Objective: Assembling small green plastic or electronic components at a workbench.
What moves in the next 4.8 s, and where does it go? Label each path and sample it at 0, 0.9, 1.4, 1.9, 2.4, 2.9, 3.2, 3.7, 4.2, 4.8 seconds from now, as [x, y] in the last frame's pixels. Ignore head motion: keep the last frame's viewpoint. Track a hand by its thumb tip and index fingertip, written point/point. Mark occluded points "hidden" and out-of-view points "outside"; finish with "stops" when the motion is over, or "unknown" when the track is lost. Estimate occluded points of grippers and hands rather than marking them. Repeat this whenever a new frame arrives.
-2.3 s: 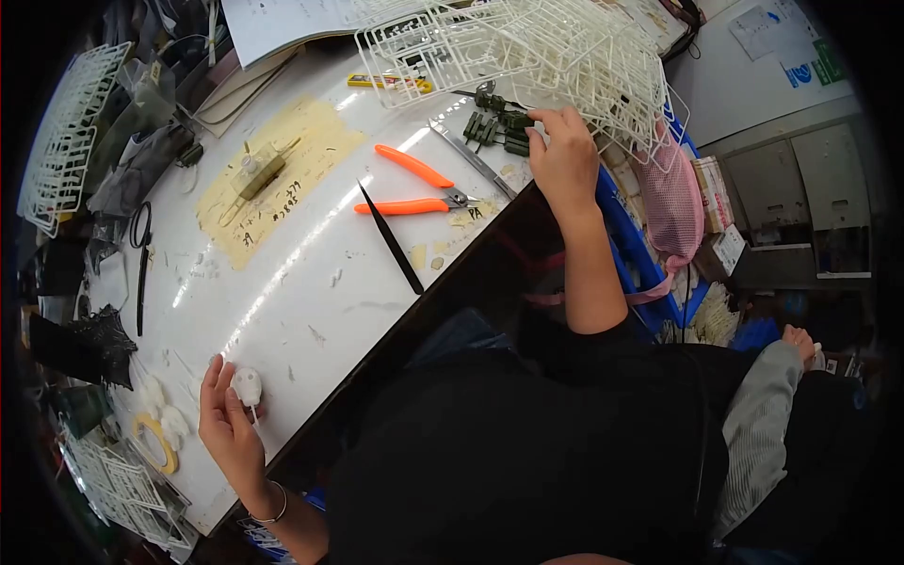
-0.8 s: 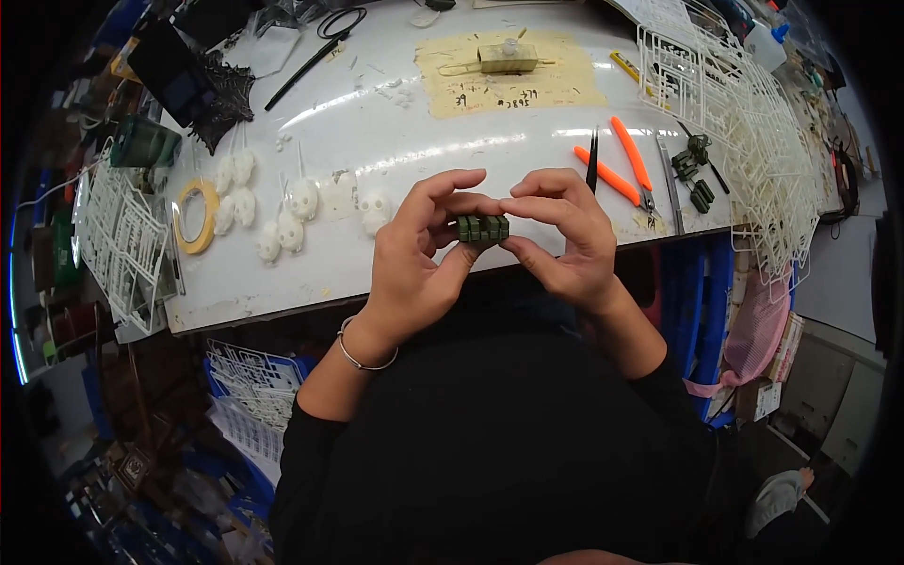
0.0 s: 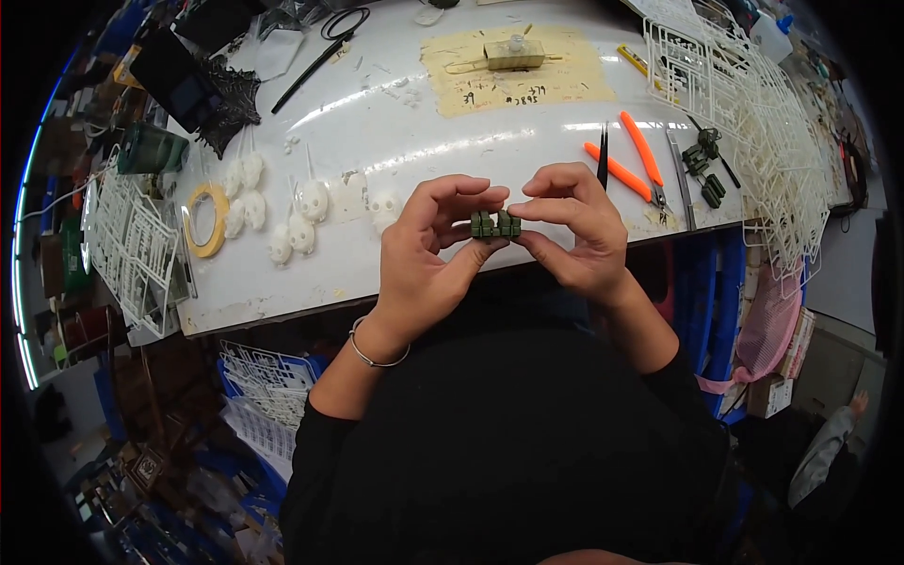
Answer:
dark green plastic model assembly: [492, 225] [510, 210] [526, 217] [530, 213] [531, 226] [531, 231] [540, 233] [542, 243] [542, 244] [545, 215]
small green plastic side piece: [514, 226] [535, 212] [548, 215] [551, 212] [553, 224] [553, 229] [561, 233] [563, 242] [565, 243] hidden
left hand: [493, 240]/[482, 184] [494, 232]/[494, 201] [507, 234]/[515, 202] [510, 229]/[518, 197] [515, 234]/[518, 213] [517, 238]/[518, 219] [521, 248]/[523, 222] [528, 259]/[521, 226] [533, 266]/[501, 231] [537, 232]/[541, 209]
right hand: [520, 240]/[512, 212] [527, 230]/[519, 200] [542, 232]/[536, 200] [541, 229]/[538, 198] [544, 232]/[540, 208] [542, 237]/[539, 211] [542, 246]/[538, 220] [541, 250]/[537, 227] [542, 252]/[538, 230] [536, 231]/[536, 203]

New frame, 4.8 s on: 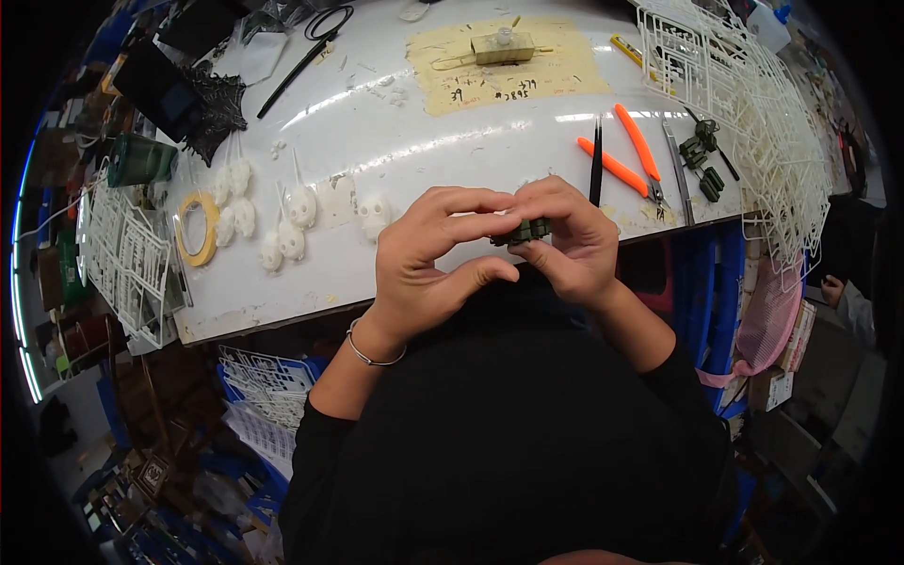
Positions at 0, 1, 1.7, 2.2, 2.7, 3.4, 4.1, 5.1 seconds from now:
dark green plastic model assembly: [520, 233] [587, 306] [655, 382] [631, 416] [679, 383] [696, 387] [714, 392] [306, 421]
small green plastic side piece: hidden hidden [615, 363] [615, 363] [615, 363] [625, 358] [671, 377] [358, 369]
left hand: [511, 253]/[514, 229] [545, 307]/[543, 278] [637, 370]/[637, 347] [640, 413]/[638, 403] [682, 383]/[680, 372] [671, 350]/[673, 344] [711, 392]/[719, 390] [301, 411]/[287, 412]
right hand: [511, 249]/[509, 221] [605, 269]/[593, 261] [637, 384]/[672, 357] [651, 415]/[650, 415] [633, 383]/[630, 382] [636, 368]/[635, 368] [702, 399]/[709, 398] [320, 418]/[314, 409]

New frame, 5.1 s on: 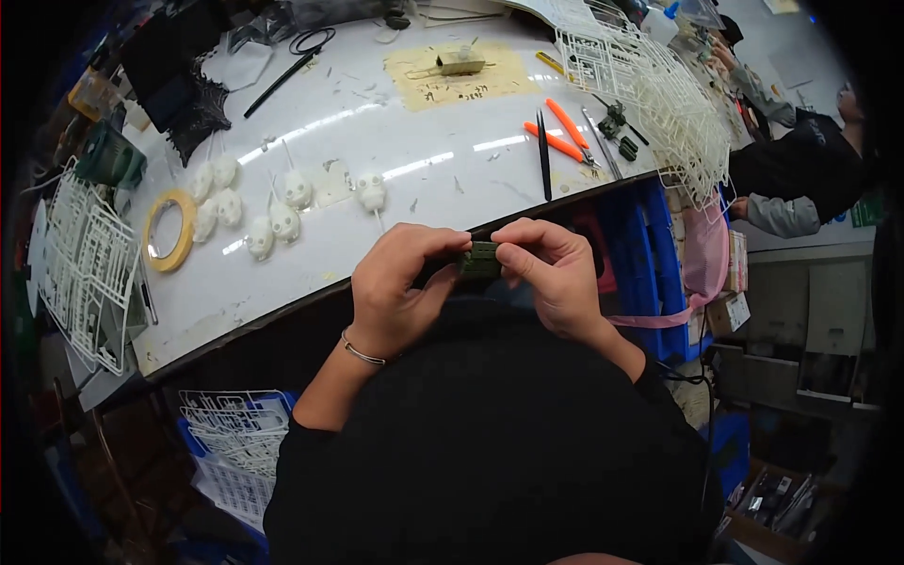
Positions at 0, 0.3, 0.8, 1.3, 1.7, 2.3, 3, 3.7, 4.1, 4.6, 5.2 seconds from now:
dark green plastic model assembly: [477, 263] [263, 143] [258, 89] [324, 38] [372, 40] [402, 55] [429, 54] [430, 56] [431, 57] stops
small green plastic side piece: [484, 250] [353, 172] [330, 124] [363, 80] [391, 82] [410, 102] [420, 113] [422, 116] [422, 114] [425, 119] [430, 121]
left hand: [450, 270]/[461, 234] [258, 166]/[248, 112] [251, 110]/[244, 63] [331, 51]/[325, 28] [375, 54]/[369, 29] [411, 66]/[401, 44] [441, 65]/[427, 48] [441, 67]/[428, 51] stops
right hand: [498, 254]/[490, 239] [301, 134]/[295, 123] [281, 82]/[271, 75] [342, 30]/[334, 25] [384, 31]/[376, 24] [421, 45]/[408, 35] [442, 54]/[433, 44] [445, 56]/[439, 49] [446, 58]/[437, 48] [449, 68]/[439, 51] [449, 68]/[442, 53]

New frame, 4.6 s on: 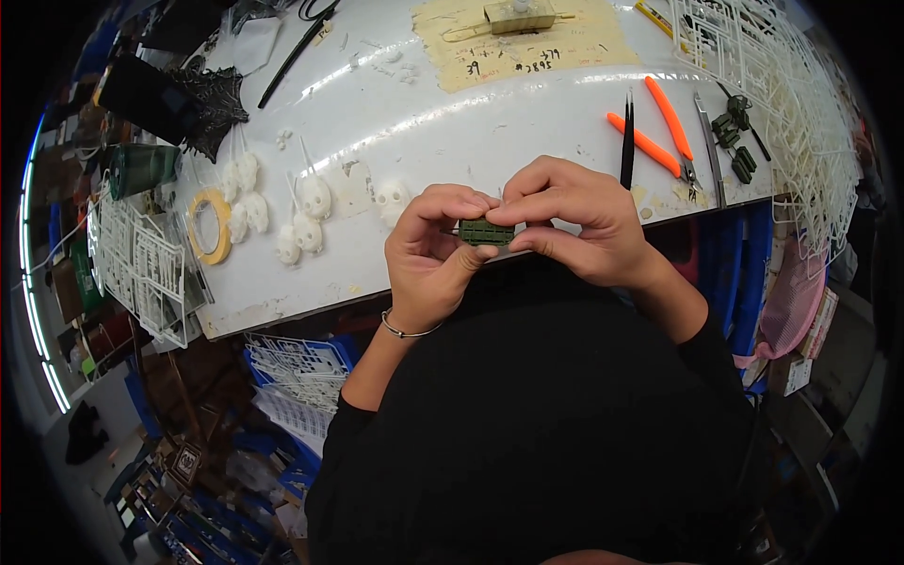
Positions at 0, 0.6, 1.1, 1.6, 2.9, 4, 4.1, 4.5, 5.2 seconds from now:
dark green plastic model assembly: [484, 232] [489, 233] [478, 230] [475, 231] [470, 235] [464, 250] [461, 255] [456, 272] [469, 281]
small green plastic side piece: [489, 232] [494, 233] [482, 231] [478, 233] [473, 238] [481, 249] [478, 253] [476, 270] [489, 279]
left hand: [501, 250]/[472, 212] [502, 254]/[475, 210] [493, 252]/[469, 211] [487, 246]/[465, 213] [485, 249]/[465, 219] [476, 266]/[461, 242] [472, 268]/[458, 246] [469, 279]/[462, 261] [480, 280]/[484, 263]
right hand: [515, 248]/[494, 225] [514, 250]/[502, 225] [503, 246]/[489, 221] [500, 244]/[484, 222] [499, 241]/[483, 229] [493, 252]/[481, 235] [492, 258]/[479, 242] [488, 269]/[469, 254] [498, 266]/[480, 261]

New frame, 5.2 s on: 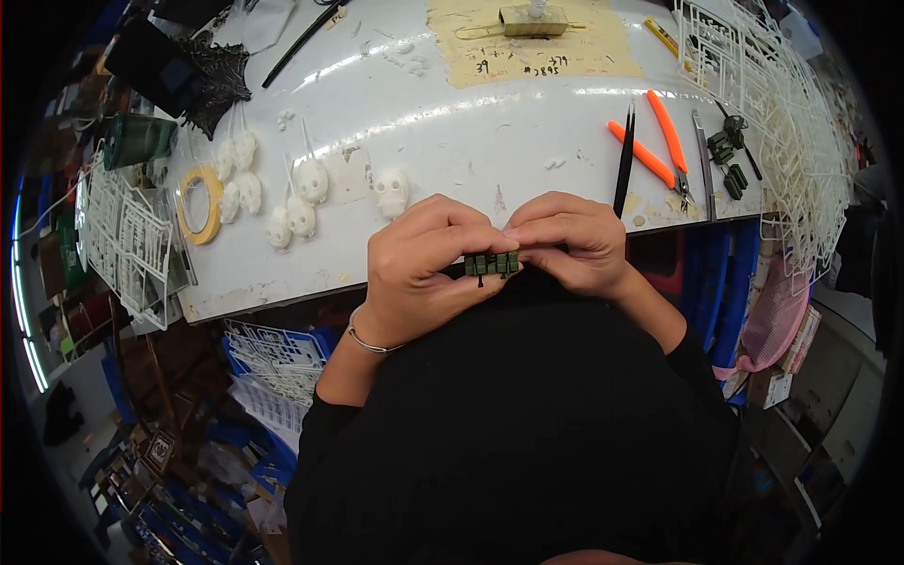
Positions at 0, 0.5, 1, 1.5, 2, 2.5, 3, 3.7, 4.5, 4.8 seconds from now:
dark green plastic model assembly: [492, 263] [490, 256] [495, 256] [501, 249] [520, 250] [530, 254] [528, 265] [529, 271] [556, 277] [554, 276]
small green plastic side piece: [513, 261] [510, 254] [507, 257] [506, 247] [545, 219] [557, 230] [545, 250] [538, 269] [561, 276] [563, 276]
left hand: [502, 262]/[512, 243] [502, 270]/[502, 240] [499, 276]/[498, 241] [507, 271]/[506, 234] [514, 274]/[512, 231] [520, 283]/[517, 247] [523, 290]/[506, 247] [531, 292]/[509, 257] unknown
right hand: [518, 251]/[506, 242] [518, 259]/[507, 242] [521, 262]/[512, 243] [526, 257]/[523, 242] [556, 218]/[550, 221] [569, 224]/[559, 225] [560, 251]/[554, 248] [555, 275]/[551, 274] [574, 278]/[576, 280] [578, 277]/[578, 280]

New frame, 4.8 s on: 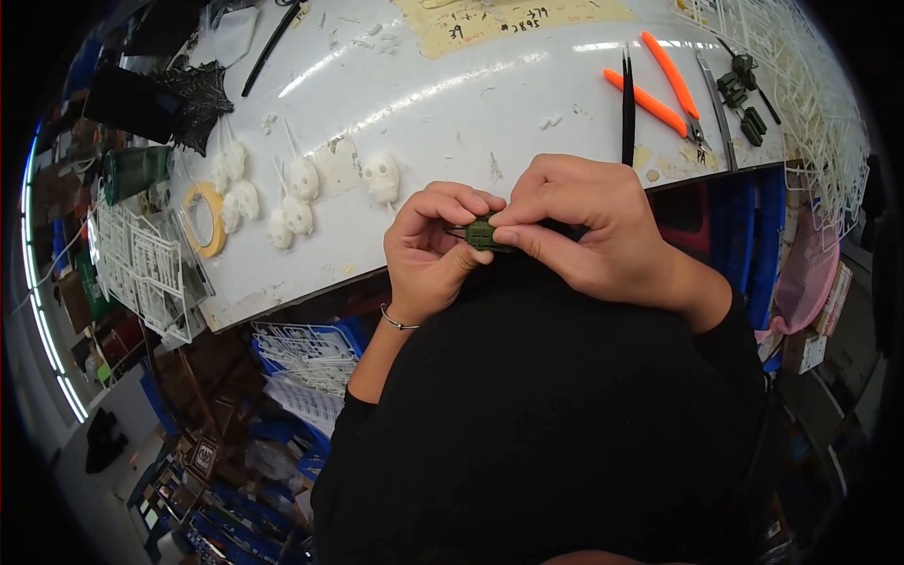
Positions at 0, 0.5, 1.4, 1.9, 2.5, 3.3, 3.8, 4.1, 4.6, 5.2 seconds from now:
dark green plastic model assembly: [483, 234] [488, 239] [503, 253] [531, 268] [483, 300] [491, 315] [428, 316] [392, 312] [398, 300] [396, 310]
small green plastic side piece: [490, 233] [492, 241] [506, 256] [535, 271] [512, 296] [517, 310] [438, 315] [397, 313] [402, 301] [400, 311]
small wooden glue applicator stick: hidden hidden hidden hidden hidden outside outside outside [441, 253] hidden
left hand: [493, 260]/[461, 220] [504, 265]/[467, 226] [520, 272]/[490, 240] [543, 285]/[516, 255] [517, 315]/[503, 285] [515, 326]/[501, 305] [453, 350]/[407, 296] [399, 352]/[368, 289] [397, 337]/[376, 276] [393, 344]/[374, 282]
right hand: [514, 233]/[510, 237] [525, 242]/[514, 238] [538, 255]/[519, 243] [566, 273]/[558, 253] [523, 287]/[505, 277] [535, 301]/[516, 278] outside outside [413, 292]/[399, 279] unknown

